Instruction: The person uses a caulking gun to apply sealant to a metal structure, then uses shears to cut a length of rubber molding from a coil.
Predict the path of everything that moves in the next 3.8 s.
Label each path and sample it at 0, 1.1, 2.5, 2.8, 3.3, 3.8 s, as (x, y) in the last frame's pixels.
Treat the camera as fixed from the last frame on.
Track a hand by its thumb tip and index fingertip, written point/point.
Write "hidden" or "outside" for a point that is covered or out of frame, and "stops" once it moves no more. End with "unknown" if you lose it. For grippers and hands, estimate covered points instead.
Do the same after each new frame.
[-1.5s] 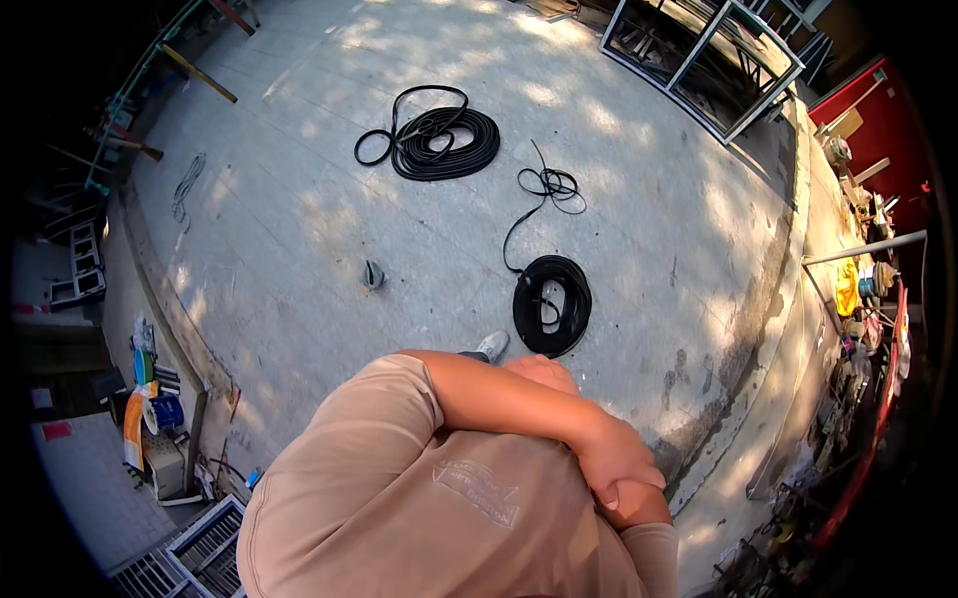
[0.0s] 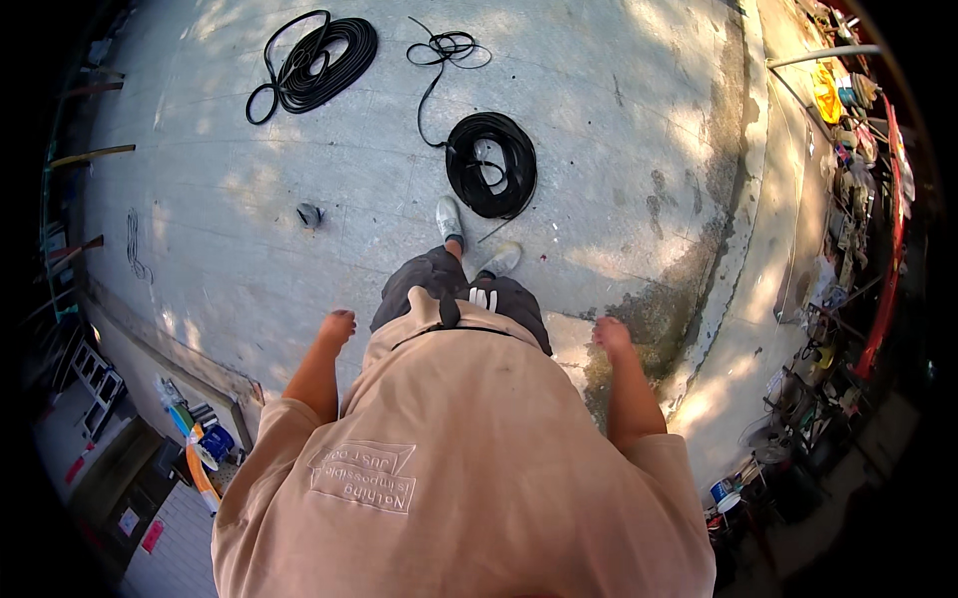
translucent plastic tie strap: hidden hidden (476, 155) (463, 183) (523, 221) (512, 212)
left hand: (352, 314)/(355, 318) (385, 279)/(386, 284) (482, 160)/(485, 167) (481, 184)/(483, 193) (519, 221)/(518, 221) (507, 230)/(514, 220)
right hand: (598, 317)/(595, 320) (559, 227)/(562, 228) (540, 229)/(543, 228) (537, 231)/(539, 234) (523, 223)/(519, 233) (518, 218)/(518, 229)

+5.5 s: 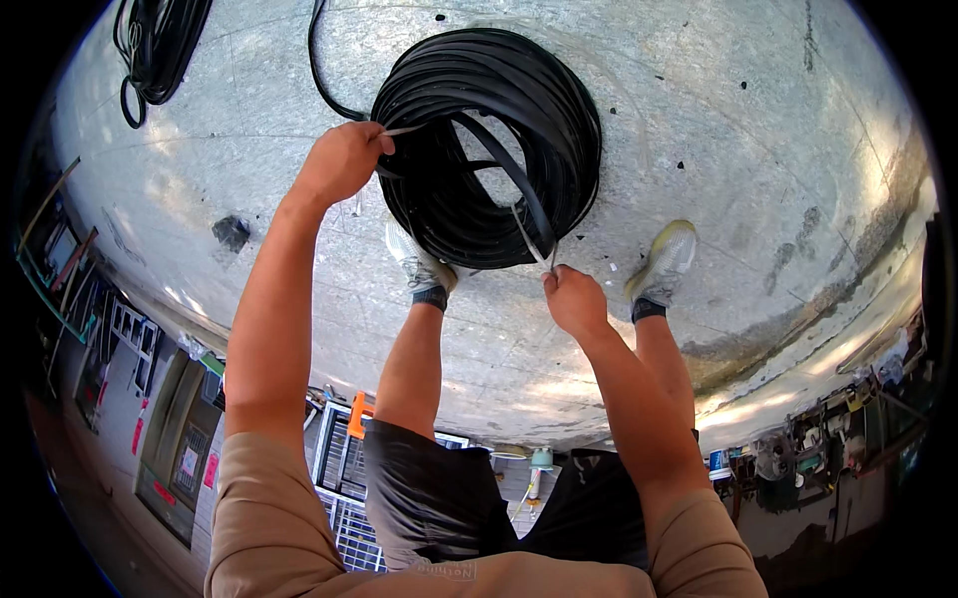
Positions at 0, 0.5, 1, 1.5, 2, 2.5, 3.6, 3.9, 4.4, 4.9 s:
tightly wound black rubber molding coil: (486, 148) (486, 148) (505, 153) (491, 148) (484, 148) (487, 155) (296, 442) (176, 513) (66, 456) hidden
translucent plastic tie strap: (539, 254) (538, 256) (526, 254) (533, 257) (537, 263) (557, 273) (344, 596) hidden hidden hidden
translucent plastic tie strap: (398, 133) (453, 69) (453, 65) (453, 60) (386, 103) (385, 123) (305, 420) (230, 473) (119, 467) (71, 397)
left hand: (384, 139)/(380, 147) (479, 13)/(468, 13) (539, 42)/(521, 16) outside (364, 56)/(374, 85) (348, 82)/(362, 111) (302, 425)/(315, 441) (231, 472)/(242, 486) (131, 476)/(132, 481) (79, 407)/(79, 409)
right hand: (550, 275)/(559, 285) (548, 274)/(555, 281) (539, 274)/(544, 281) (540, 269)/(544, 284) (543, 283)/(547, 297) (562, 292)/(558, 298) outside unknown

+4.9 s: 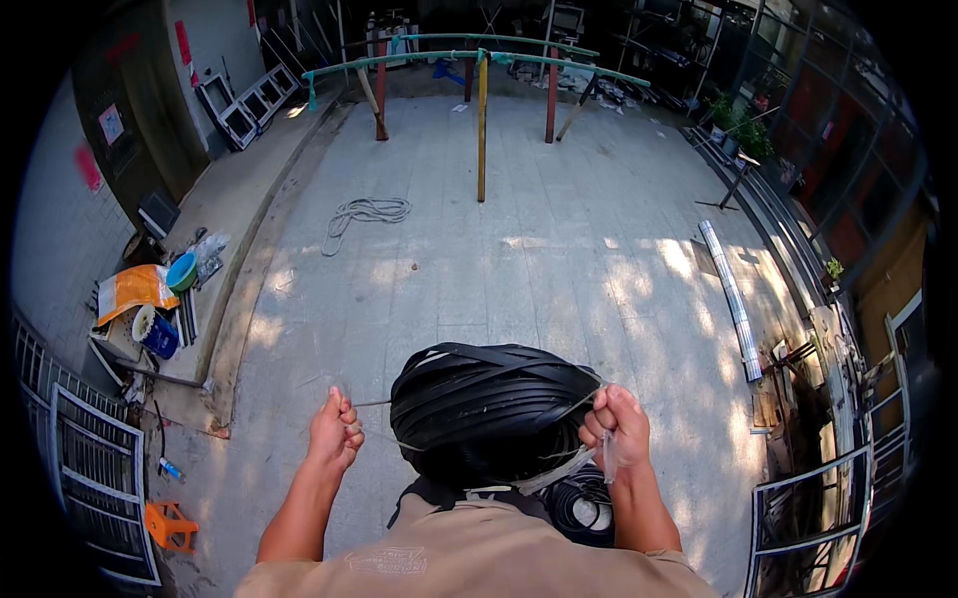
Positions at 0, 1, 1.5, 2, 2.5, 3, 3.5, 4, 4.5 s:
tightly wound black rubber molding coil: (494, 413) (508, 138) (495, 109) (454, 95) (426, 97) (422, 120) (428, 139) (431, 138) (440, 147)
translucent plastic tie strap: (596, 389) (554, 123) (527, 91) (484, 81) (454, 86) (454, 103) (451, 121) (455, 120) (466, 131)
translucent plastic tie strap: (368, 405) (446, 152) (442, 125) (414, 111) (389, 109) (403, 129) (410, 139) (421, 131) (416, 154)
left hand: (332, 390)/(341, 412) (430, 146)/(434, 154) (427, 121)/(433, 125) (405, 109)/(410, 112) (388, 110)/(393, 112) (405, 128)/(409, 130) (410, 138)/(415, 142) (411, 124)/(414, 128) (410, 152)/(413, 154)
right hand: (617, 388)/(603, 409) (564, 124)/(560, 130) (533, 94)/(531, 99) (491, 82)/(489, 85) (461, 86)/(459, 88) (460, 99)/(457, 98) (454, 116)/(452, 116) (458, 114)/(457, 115) (470, 128)/(474, 131)

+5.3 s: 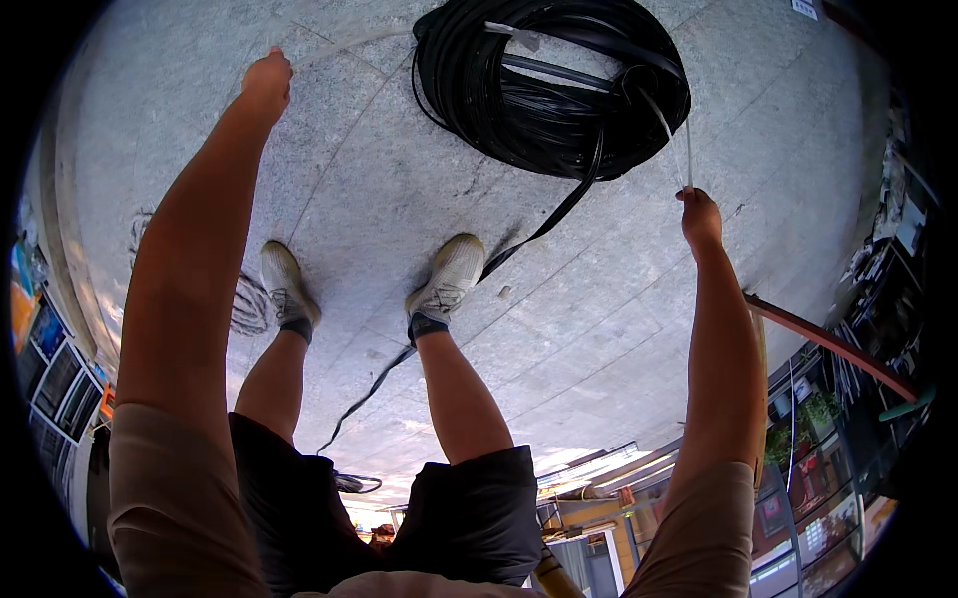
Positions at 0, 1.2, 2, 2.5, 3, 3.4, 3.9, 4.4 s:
translucent plastic tie strap: (683, 161) (650, 123) hidden hidden hidden hidden hidden hidden
left hand: (281, 50)/(290, 61) (292, 294)/(297, 291) (208, 350)/(217, 341) (331, 464)/(338, 458) (347, 519)/(354, 511) (375, 526)/(383, 517) (331, 534)/(332, 526) (338, 508)/(336, 501)
right hand: (689, 187)/(681, 197) (529, 227)/(548, 199) (339, 379)/(346, 364) (469, 421)/(482, 410) (320, 464)/(326, 445) (203, 424)/(213, 418) (205, 503)/(205, 488) (178, 481)/(176, 469)

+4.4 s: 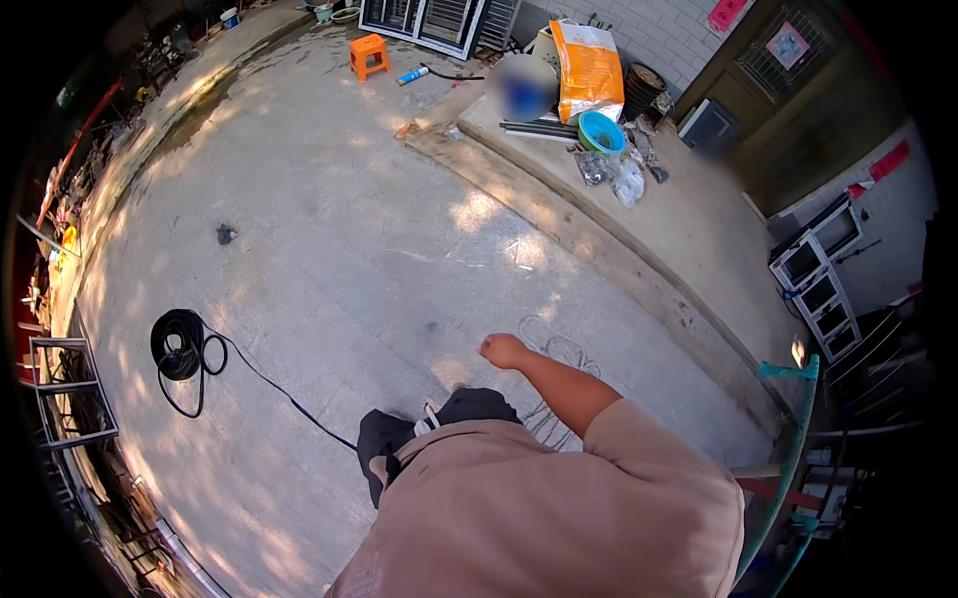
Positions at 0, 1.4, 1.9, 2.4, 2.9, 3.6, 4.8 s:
small plastic bag of dark parts: (225, 235) (225, 235) (225, 235) (225, 235) (226, 235) (228, 247) (302, 168)
left hand: (382, 507)/(377, 499) (231, 377)/(238, 381) (214, 318)/(220, 321) (179, 230)/(183, 235) (215, 246)/(215, 248) (216, 244)/(219, 245) (287, 142)/(286, 147)
right hand: (482, 353)/(489, 355) (321, 179)/(327, 183) (312, 217)/(317, 219) (278, 277)/(289, 280) (303, 302)/(309, 311) (299, 308)/(307, 318) (340, 260)/(336, 267)

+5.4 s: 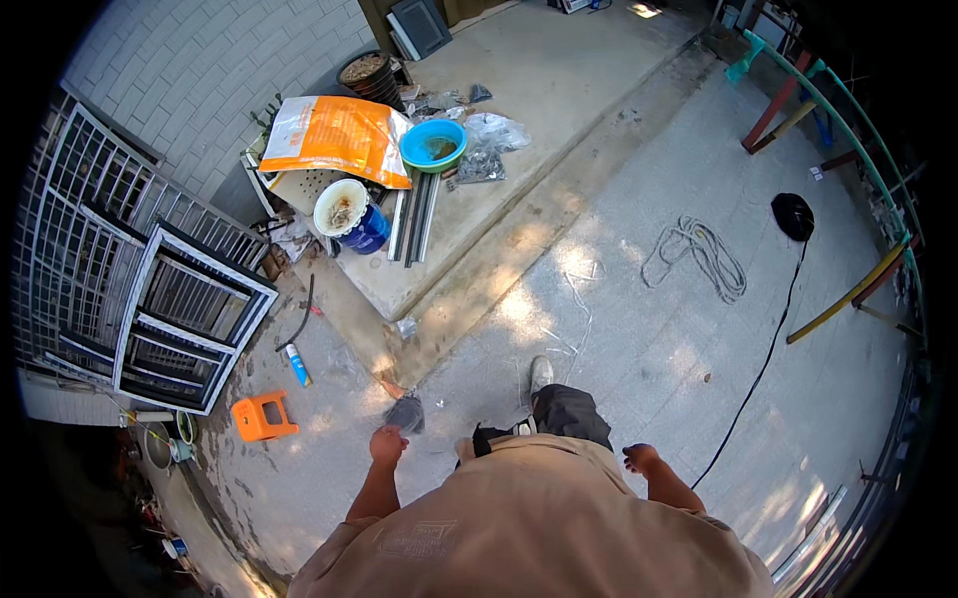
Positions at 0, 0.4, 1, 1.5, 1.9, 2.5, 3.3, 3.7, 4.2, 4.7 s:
small plastic bag of dark parts: (404, 414) (422, 342) (456, 232) (460, 186) (460, 186) (460, 186) (460, 186) hidden hidden hidden
left hand: (395, 429)/(400, 428) (405, 328)/(403, 327) (440, 205)/(441, 205) (451, 211)/(451, 213) (413, 309)/(417, 312) (451, 406)/(454, 407) (448, 509)/(454, 504) (464, 480)/(469, 473) (466, 538)/(469, 531) (507, 551)/(508, 543)
right hand: (623, 449)/(622, 457) (647, 293)/(643, 298) (610, 357)/(605, 367) (586, 266)/(586, 273) (635, 296)/(633, 303) (562, 236)/(565, 242) (391, 325)/(395, 324) (317, 336)/(315, 333) (317, 449)/(323, 444) (323, 481)/(325, 476)

